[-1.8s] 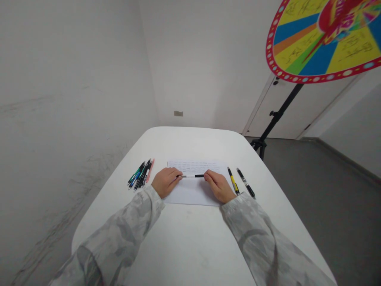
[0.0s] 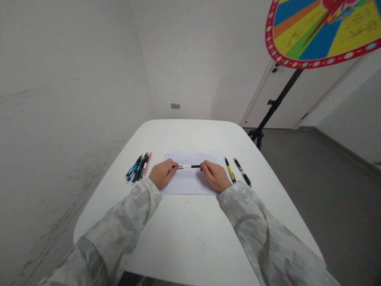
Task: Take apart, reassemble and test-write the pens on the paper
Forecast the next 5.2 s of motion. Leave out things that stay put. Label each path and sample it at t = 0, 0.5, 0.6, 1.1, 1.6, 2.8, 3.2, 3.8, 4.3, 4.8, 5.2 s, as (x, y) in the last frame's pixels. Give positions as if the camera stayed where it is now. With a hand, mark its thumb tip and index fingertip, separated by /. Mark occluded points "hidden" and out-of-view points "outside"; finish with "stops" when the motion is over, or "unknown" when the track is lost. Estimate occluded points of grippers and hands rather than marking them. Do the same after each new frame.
small pen tip cone: hidden hidden hidden hidden hidden hidden hidden (204, 161) (197, 169) stops
right hand: (202, 165)/(202, 171) (202, 166)/(201, 170) (202, 165)/(201, 172) (202, 167)/(200, 168) (202, 167)/(199, 167) (202, 166)/(199, 166) (202, 166)/(199, 165) (204, 163)/(202, 162) (198, 171)/(197, 171) (199, 170)/(197, 168) (201, 168)/(200, 170)

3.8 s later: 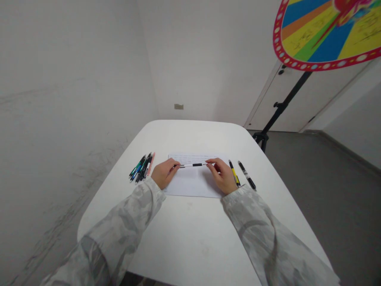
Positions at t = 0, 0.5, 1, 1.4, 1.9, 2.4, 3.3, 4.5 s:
white pen with black grip: (189, 165) (186, 167) (185, 169) (186, 168) (176, 169) (176, 175) stops
thin ink refill: hidden hidden hidden (201, 169) (206, 165) (201, 171) (193, 170) (186, 176)
small pen tip cone: (208, 163) (201, 171) stops
left hand: (178, 167)/(181, 167) (174, 168)/(177, 168) (175, 169)/(177, 169) (175, 169)/(177, 170) (170, 174)/(168, 175) (175, 182)/(169, 185) (181, 177)/(179, 179) (168, 167)/(171, 167)
right hand: (208, 165)/(206, 163) (202, 173)/(200, 173) (203, 172)/(201, 170) (205, 170)/(203, 171) (216, 163)/(215, 167) (212, 167)/(212, 171) (205, 164)/(206, 167) (212, 165)/(208, 165)

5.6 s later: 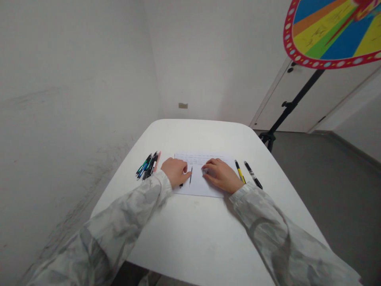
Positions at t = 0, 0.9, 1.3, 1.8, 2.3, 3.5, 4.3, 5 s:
white pen with black grip: (182, 181) (182, 181) (182, 181) hidden hidden hidden (181, 175) (187, 174)
thin ink refill: (191, 176) (195, 170) (194, 169) (195, 172) (196, 172) (201, 172) (208, 168) (214, 168)
left hand: (190, 173)/(184, 174) (195, 176)/(191, 173) (191, 172)/(194, 171) (192, 173)/(195, 172) (193, 173)/(195, 173) (196, 174)/(199, 174) (183, 175)/(179, 174) (187, 175)/(185, 175)
right hand: (205, 175)/(202, 171) (203, 171)/(203, 170) (208, 169)/(208, 166) (206, 172)/(206, 171) (208, 170)/(208, 170) (206, 172)/(205, 172) (211, 167)/(212, 167) (218, 168)/(219, 167)

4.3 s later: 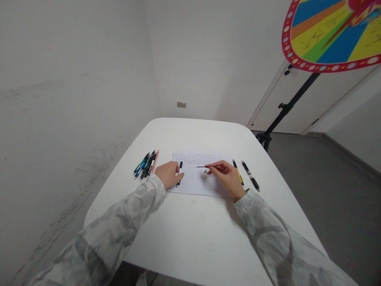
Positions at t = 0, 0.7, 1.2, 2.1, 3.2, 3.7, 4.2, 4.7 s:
white pen with black grip: (180, 173) (186, 172) (187, 173) (193, 174) stops
left hand: (182, 173)/(177, 173) (186, 174)/(184, 173) (187, 175)/(186, 174) (193, 176)/(192, 175) (194, 176)/(193, 175) (192, 174)/(190, 172) stops
right hand: (209, 166)/(210, 166) (216, 166)/(217, 166) (215, 167)/(215, 167) (209, 174)/(209, 172) (210, 173)/(209, 174) (206, 175)/(204, 166) (211, 170)/(209, 169) (210, 172)/(208, 171)

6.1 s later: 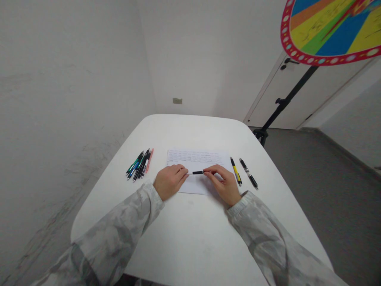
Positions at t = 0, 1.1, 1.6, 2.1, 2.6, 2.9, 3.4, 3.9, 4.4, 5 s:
white pen with black grip: (189, 173) (191, 176) (191, 176) (190, 170) (204, 153) (203, 149) (202, 151) (193, 158) (192, 157) (193, 162)
left hand: (188, 175)/(187, 174) (191, 177)/(189, 176) (191, 177)/(190, 176) (184, 176)/(184, 172) (177, 177)/(177, 175) (178, 181)/(177, 177) stops
right hand: (206, 173)/(204, 173) (207, 173)/(211, 183) (204, 174)/(209, 184) (193, 175)/(190, 170) (213, 138)/(209, 158) (215, 135)/(209, 153) (203, 138)/(204, 152) (184, 152)/(184, 153) (184, 151)/(183, 160) (183, 160)/(186, 163)

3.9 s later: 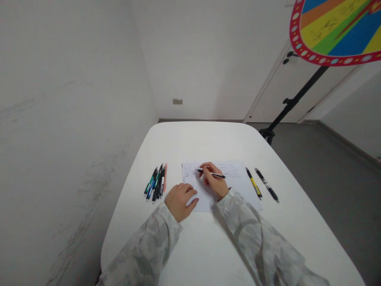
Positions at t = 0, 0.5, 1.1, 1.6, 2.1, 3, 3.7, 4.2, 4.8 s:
right hand: (201, 169)/(201, 169) (201, 168)/(200, 176) (200, 176)/(204, 179) (202, 171)/(203, 175) (201, 176)/(205, 178) (202, 175)/(205, 178) (202, 174)/(206, 178) stops

